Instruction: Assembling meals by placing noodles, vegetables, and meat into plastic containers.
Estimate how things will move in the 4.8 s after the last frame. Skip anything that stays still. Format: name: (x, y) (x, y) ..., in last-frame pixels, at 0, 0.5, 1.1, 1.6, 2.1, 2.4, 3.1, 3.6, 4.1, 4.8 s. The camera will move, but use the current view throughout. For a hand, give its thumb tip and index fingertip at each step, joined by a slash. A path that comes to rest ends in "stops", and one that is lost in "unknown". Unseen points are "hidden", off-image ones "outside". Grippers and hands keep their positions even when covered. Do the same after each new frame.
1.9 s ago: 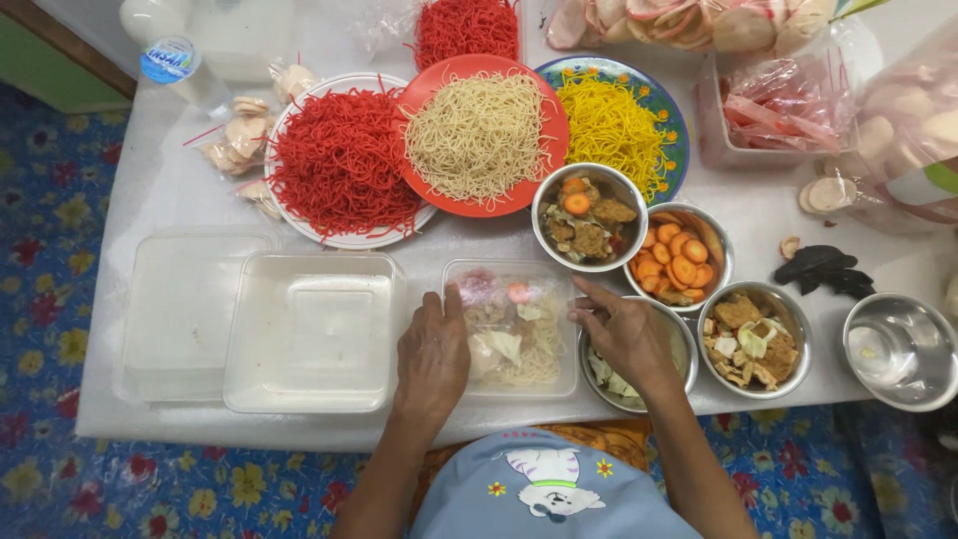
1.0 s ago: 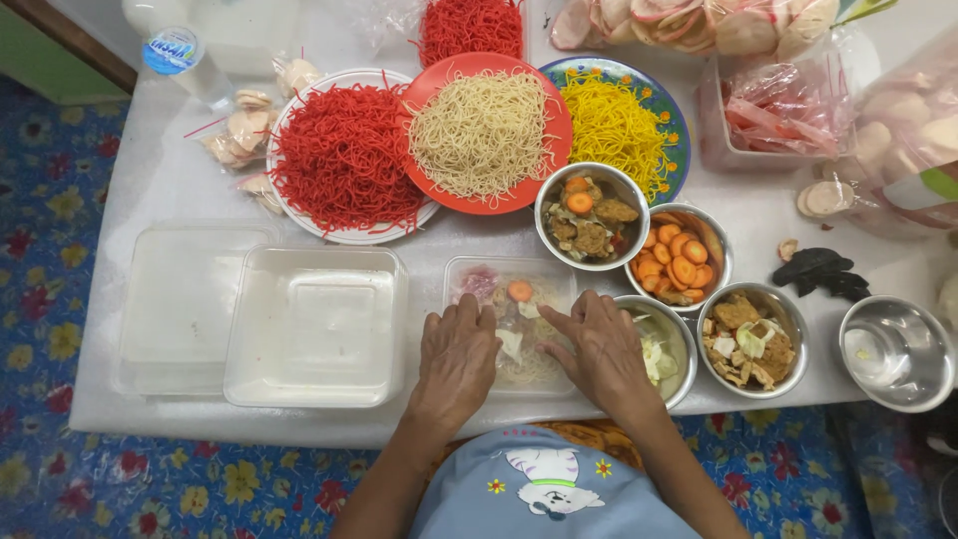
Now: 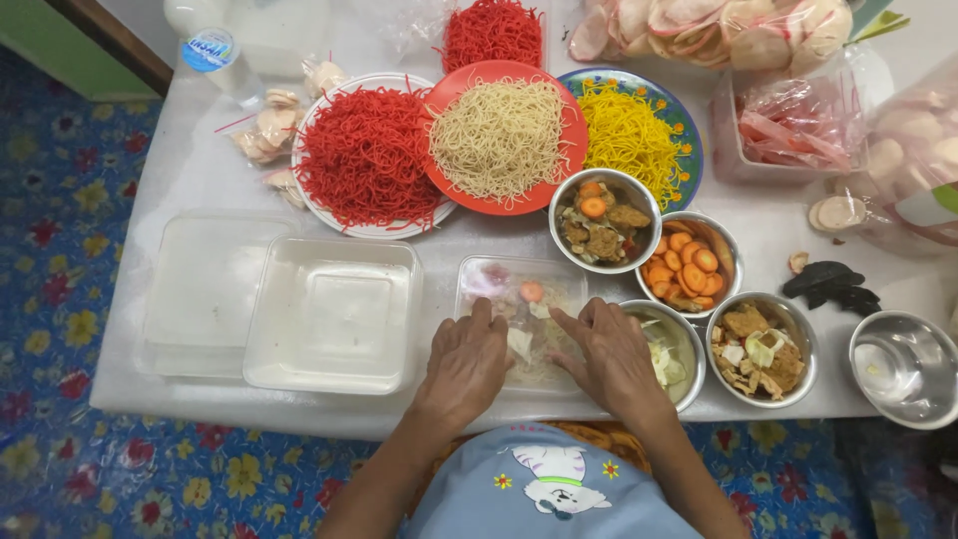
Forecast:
small plastic bag of crackers: (269, 127) (269, 127) (269, 127) (269, 127) (269, 127) (269, 127) (269, 127) (271, 103) (302, 76) (302, 88)
tiny plastic packet of crackers: (284, 186) (284, 186) (284, 186) (284, 186) (282, 178) (281, 176) (266, 125) hidden hidden hidden
left hand: (506, 358)/(497, 341) (506, 361)/(495, 346) (523, 366)/(518, 339) (492, 378)/(495, 327) (299, 198)/(285, 165) (300, 202)/(289, 165) (267, 47)/(240, 45) (287, 109)/(242, 109) (307, 73)/(287, 83) (193, 245)/(127, 249)

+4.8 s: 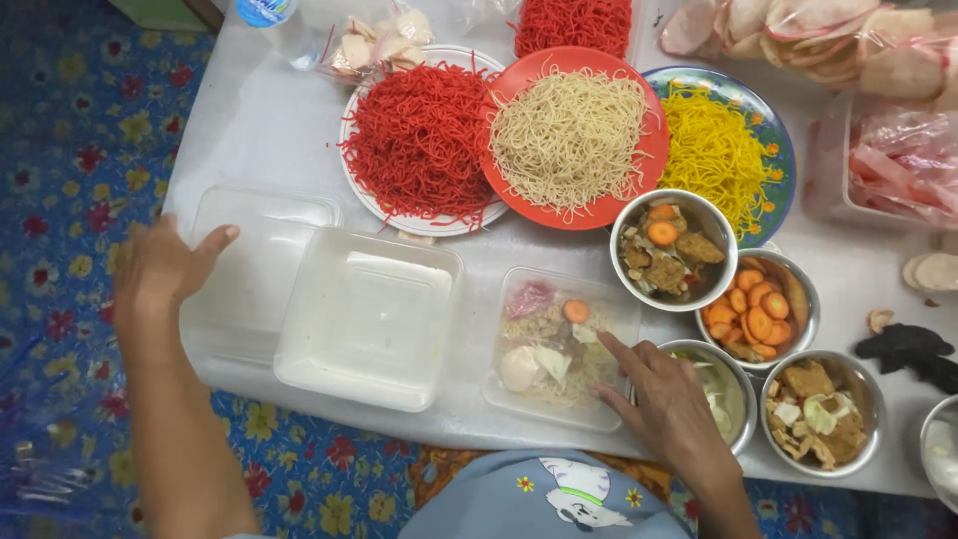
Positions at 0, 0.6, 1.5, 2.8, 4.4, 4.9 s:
stack of clear plastic lids: (251, 277) (251, 292) (245, 281) hidden outside outside
left hand: (232, 223)/(165, 217) (231, 263)/(182, 254) (205, 271)/(196, 298) unknown
right hand: (598, 392)/(600, 334) (600, 396)/(602, 340) (622, 403)/(633, 345) (652, 477)/(671, 365) outside outside

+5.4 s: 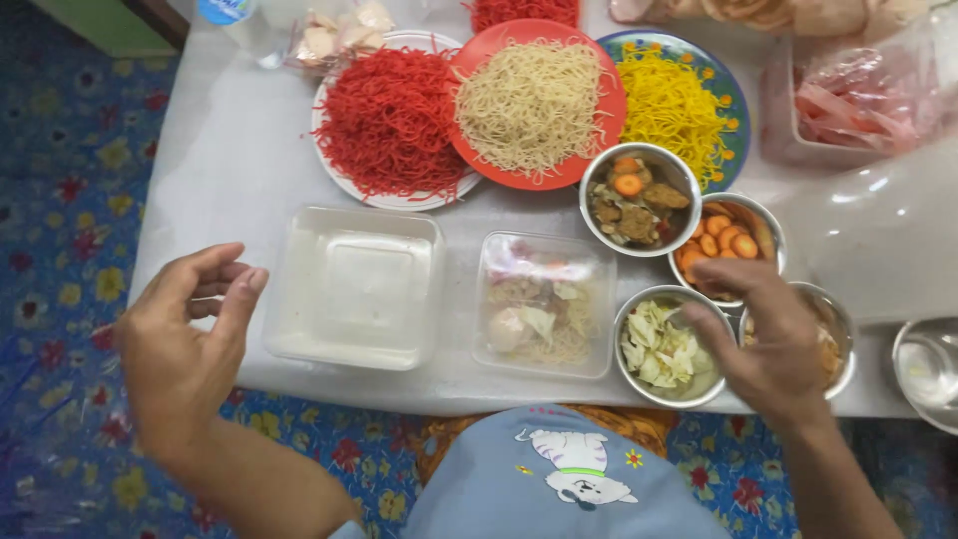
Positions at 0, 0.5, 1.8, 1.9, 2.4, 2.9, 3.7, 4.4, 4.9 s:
clear lidded container filled with noodles and toppings: (545, 304) (545, 304) (547, 304) (547, 305) (549, 320) (533, 368) (227, 137) (244, 130) (241, 127)
left hand: (258, 275)/(243, 250) (307, 288)/(293, 261) (528, 307)/(474, 276) (527, 306)/(477, 271) (510, 329)/(481, 289) (457, 365)/(432, 283) (178, 141)/(171, 121) (200, 122)/(175, 119) (294, 246)/(284, 232)
right hand: (686, 312)/(702, 266) (438, 393)/(441, 309) (598, 336)/(606, 282) (599, 335)/(606, 280) (604, 335)/(607, 280) (655, 334)/(636, 265) (537, 341)/(529, 294) (446, 358)/(441, 278) (427, 378)/(427, 280)

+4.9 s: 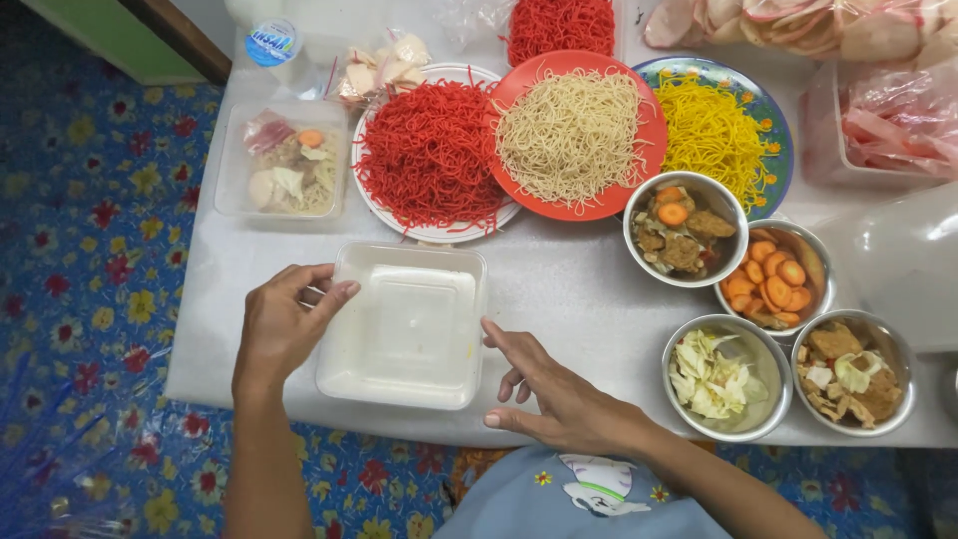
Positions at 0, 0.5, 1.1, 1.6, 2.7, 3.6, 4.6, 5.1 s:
single clear plastic container: (403, 323) (402, 325) (593, 384) (588, 342) (571, 316) (562, 321) stops
left hand: (349, 286)/(337, 271) (337, 280)/(321, 280) (515, 330)/(510, 284) (541, 327)/(539, 294) (540, 384)/(546, 398) (560, 406)/(562, 387) (566, 140)/(558, 113) (586, 111)/(581, 76)
right hand: (490, 422)/(485, 321) (517, 399)/(496, 321) (742, 387)/(726, 300) (662, 403)/(655, 342) (633, 389)/(623, 387) (654, 383)/(645, 354) (589, 124)/(586, 114) (612, 110)/(605, 85)

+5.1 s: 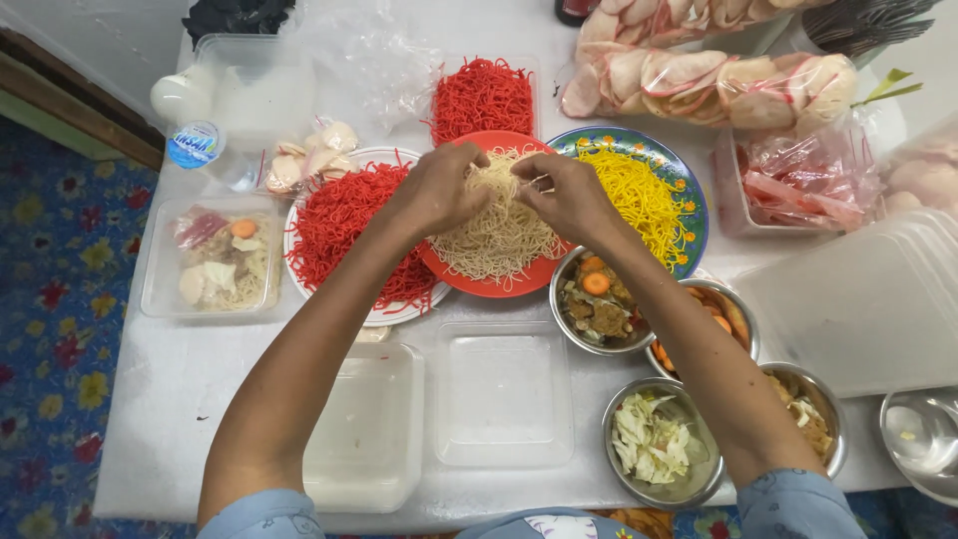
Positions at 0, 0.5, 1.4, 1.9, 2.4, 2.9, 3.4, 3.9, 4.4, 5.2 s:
handful of pale noodles: (495, 187) (490, 183) (487, 55) (485, 74) (520, 238) (530, 415) (517, 397) (509, 392) (510, 394) (502, 391)
left hand: (493, 201)/(487, 167) (475, 177)/(479, 162) (473, 28)/(442, 16) (429, 27)/(391, 23) unknown
right hand: (523, 192)/(514, 170) (524, 229)/(532, 163) (476, 208)/(513, 117) (481, 127)/(488, 132) (512, 252)/(513, 263) (553, 415)/(539, 394) (554, 415)/(536, 387) (542, 413)/(531, 382) (544, 390)/(539, 389) (536, 395)/(531, 391)

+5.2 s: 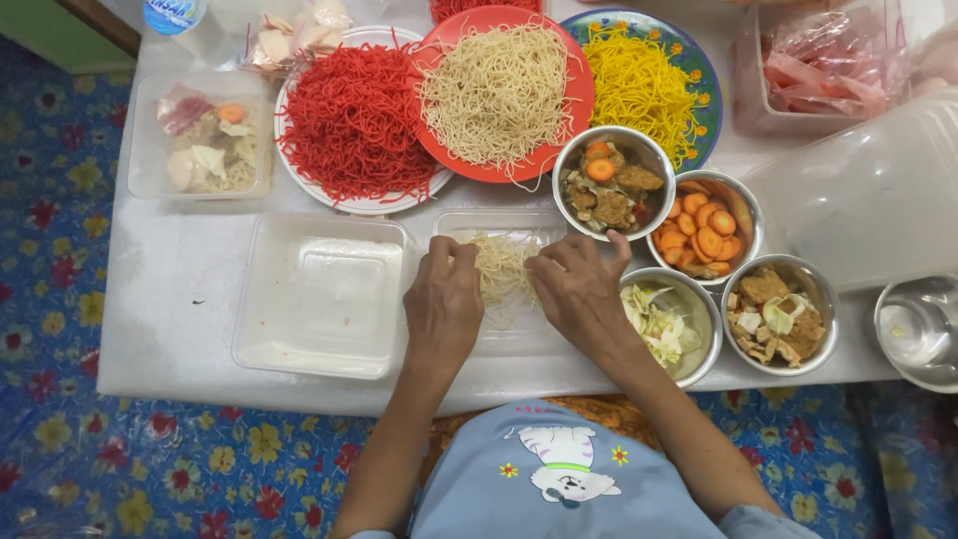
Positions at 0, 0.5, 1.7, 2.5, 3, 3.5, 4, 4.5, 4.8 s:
left hand: (474, 274)/(473, 255) (507, 267)/(500, 264) (486, 291)/(507, 260) (470, 292)/(471, 279) (466, 290)/(463, 287) (454, 294)/(456, 292) (480, 294)/(471, 297) (475, 309)/(480, 307) (481, 306)/(492, 299)
right hand: (536, 274)/(530, 269) (538, 275)/(533, 271) (556, 309)/(530, 308) (556, 303)/(530, 295) (533, 308)/(501, 299) (558, 304)/(526, 288) (560, 305)/(540, 300) (564, 308)/(540, 303) (556, 310)/(528, 303)

